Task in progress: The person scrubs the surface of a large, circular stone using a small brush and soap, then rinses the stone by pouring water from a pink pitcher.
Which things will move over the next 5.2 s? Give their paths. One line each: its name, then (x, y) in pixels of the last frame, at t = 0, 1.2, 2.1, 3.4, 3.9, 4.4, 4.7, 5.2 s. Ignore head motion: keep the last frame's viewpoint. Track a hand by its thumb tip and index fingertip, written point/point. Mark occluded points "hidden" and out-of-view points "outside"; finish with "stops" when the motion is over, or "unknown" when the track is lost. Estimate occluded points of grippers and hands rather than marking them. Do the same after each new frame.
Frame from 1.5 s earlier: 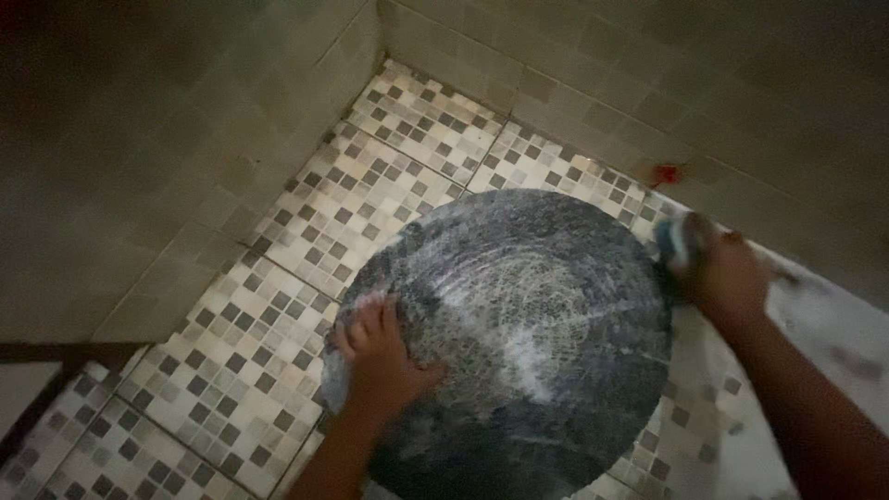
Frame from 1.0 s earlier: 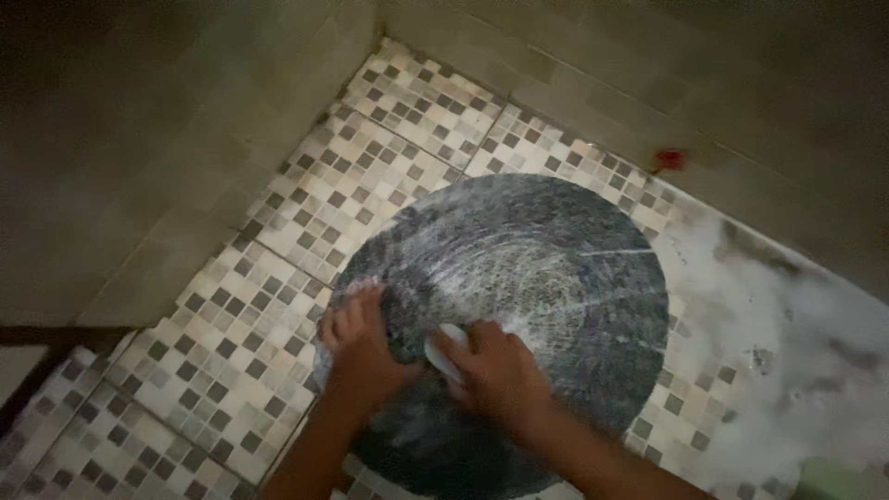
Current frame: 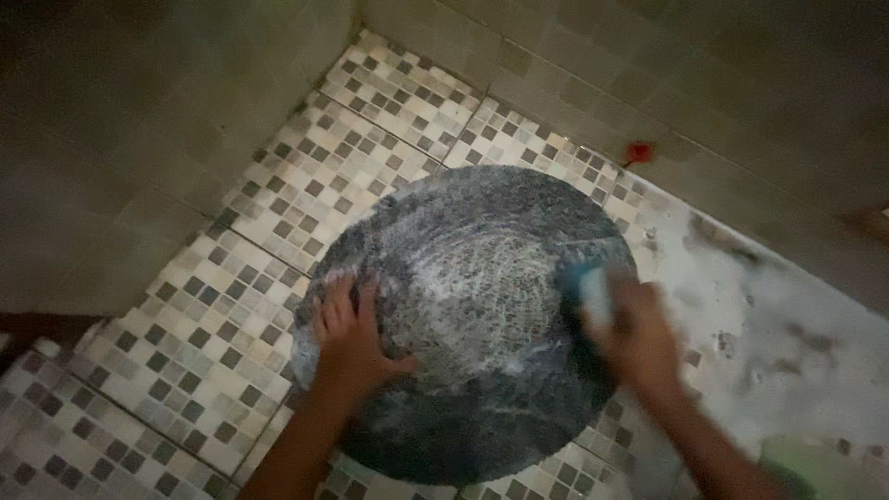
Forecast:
large round dark gray stone: (468, 322) (462, 326) (468, 319) (452, 369) (406, 341) (423, 333) (429, 342) (423, 341)
small blue and white scrub brush: (588, 290) (521, 271) (686, 308) (475, 283) (437, 275) (588, 241) (378, 290) (520, 200)
left hand: (417, 365)/(370, 275) (415, 383)/(387, 269) (529, 421)/(490, 324) (468, 420)/(475, 396) (325, 450)/(344, 435) (336, 477)/(349, 453) (340, 475)/(348, 404) (287, 318)/(229, 271)
right hand: (586, 315)/(617, 275) (527, 296)/(534, 249) (670, 311)/(709, 278) (490, 321)/(481, 269) (446, 305)/(428, 249) (576, 255)/(600, 213) (386, 315)/(362, 279) (517, 218)/(526, 171)

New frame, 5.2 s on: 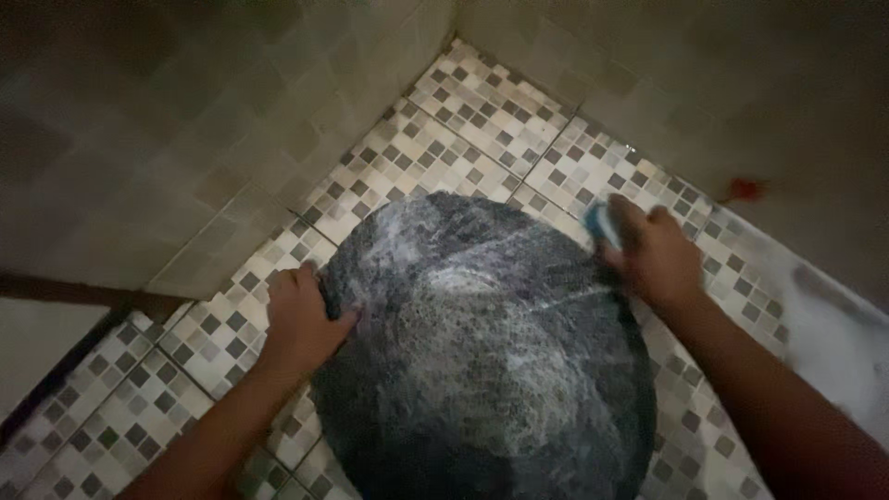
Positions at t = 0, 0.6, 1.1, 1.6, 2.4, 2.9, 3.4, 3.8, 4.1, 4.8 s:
large round dark gray stone: (482, 358) (503, 355) (540, 348) (540, 326) (548, 340) (552, 345) (547, 348) (547, 350) (554, 344) (547, 357)
small blue and white scrub brush: (606, 228) (470, 275) (595, 267) (482, 229) (522, 244) (642, 217) (532, 294) (664, 278) (694, 305) (668, 310)
left hand: (355, 315)/(309, 262) (421, 277)/(404, 245) (490, 295)/(467, 218) (497, 346)/(452, 255) (497, 361)/(460, 254) (497, 362)/(457, 259) (490, 362)/(453, 257) (485, 373)/(453, 257) (489, 376)/(452, 258) (495, 354)/(460, 266)
right hand: (600, 247)/(617, 197) (477, 298)/(459, 243) (590, 289)/(615, 234) (487, 253)/(475, 201) (528, 271)/(533, 223) (635, 236)/(667, 183) (545, 294)/(559, 304) (657, 302)/(688, 254) (677, 326)/(722, 278) (660, 335)/(693, 281)

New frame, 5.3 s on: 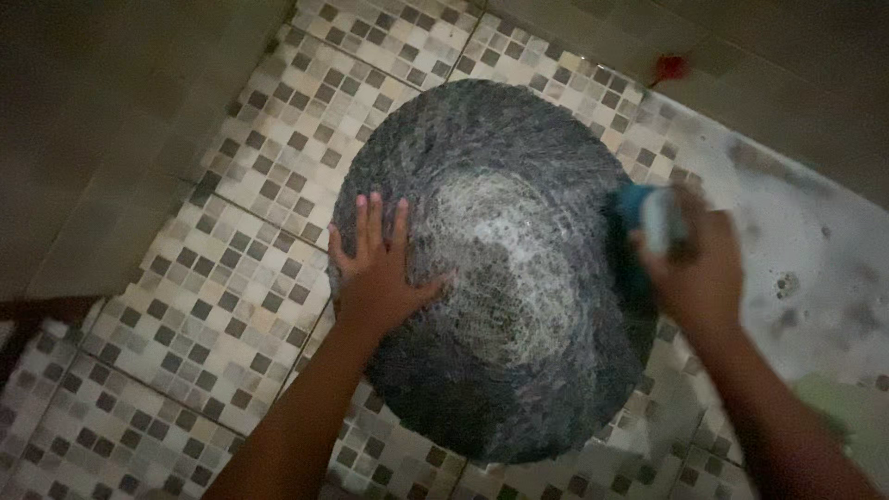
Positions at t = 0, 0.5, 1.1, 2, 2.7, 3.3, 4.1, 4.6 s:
large round dark gray stone: (493, 271) (503, 272) (469, 298) stops
small blue and white scrub brush: (653, 221) (702, 229) (686, 264) stops
left hand: (451, 281)/(398, 201) (458, 302)/(417, 198) (458, 312)/(462, 263) outside outside outside outside (715, 415)/(681, 333)
right hand: (633, 244)/(679, 192) (685, 257)/(747, 199) (699, 435)/(775, 367) outside outside outside outside outside

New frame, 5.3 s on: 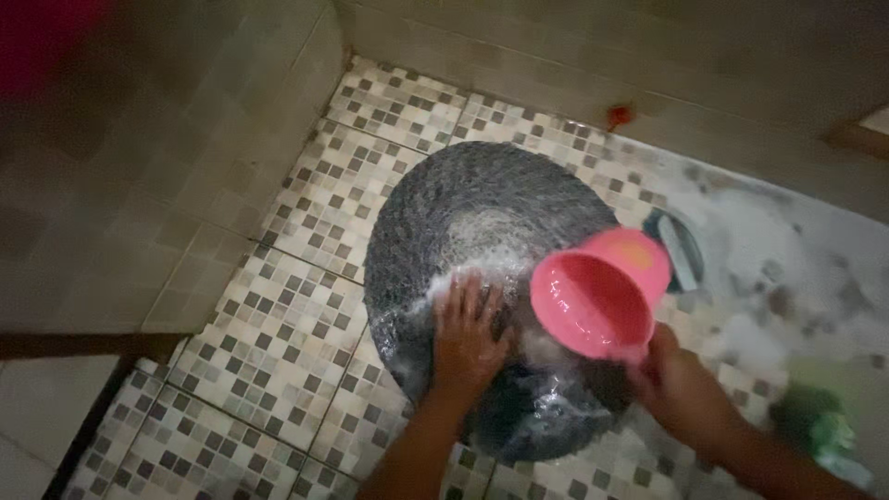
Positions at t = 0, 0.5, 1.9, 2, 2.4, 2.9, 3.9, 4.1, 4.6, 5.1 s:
large round dark gray stone: (500, 299) (500, 299) (523, 298) (525, 294) (570, 317) (788, 372) stops
pink plastic pitcher: (600, 293) (584, 148) (591, 138) (590, 141) (566, 167) outside outside outside hidden hidden
left hand: (509, 332)/(493, 281) (540, 293)/(507, 246) (450, 240)/(407, 200) (454, 247)/(407, 207) (519, 291)/(480, 241) (728, 271)/(702, 211) outside outside outside outside
right hand: (629, 365)/(651, 354) (594, 221)/(627, 215) (613, 224)/(631, 198) (612, 224)/(632, 201) (582, 243)/(606, 232) (796, 276)/(815, 237) outside outside outside unknown

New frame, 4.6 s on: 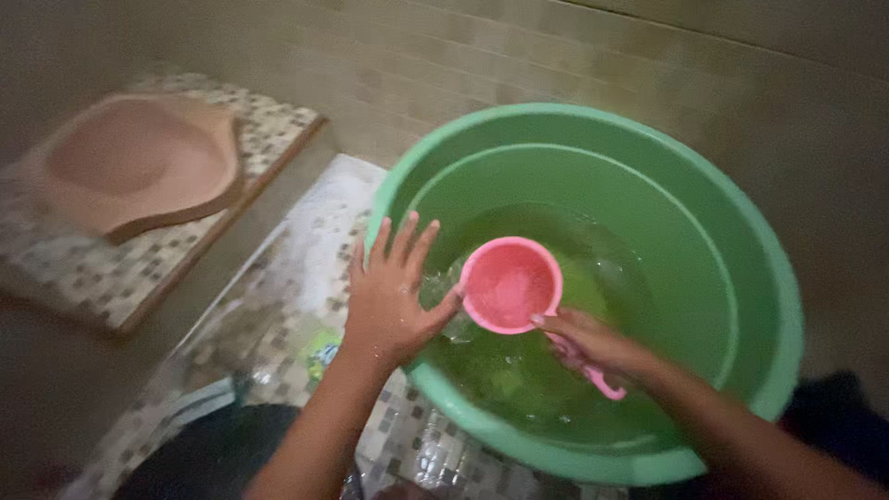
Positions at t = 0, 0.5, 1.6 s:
pink plastic pitcher: (511, 285) (243, 250) (205, 474)
left hand: (464, 295)/(432, 224) (123, 400)/(42, 346) outside
right hand: (538, 323)/(541, 332) (318, 292)/(354, 330) (252, 498)/(246, 464)

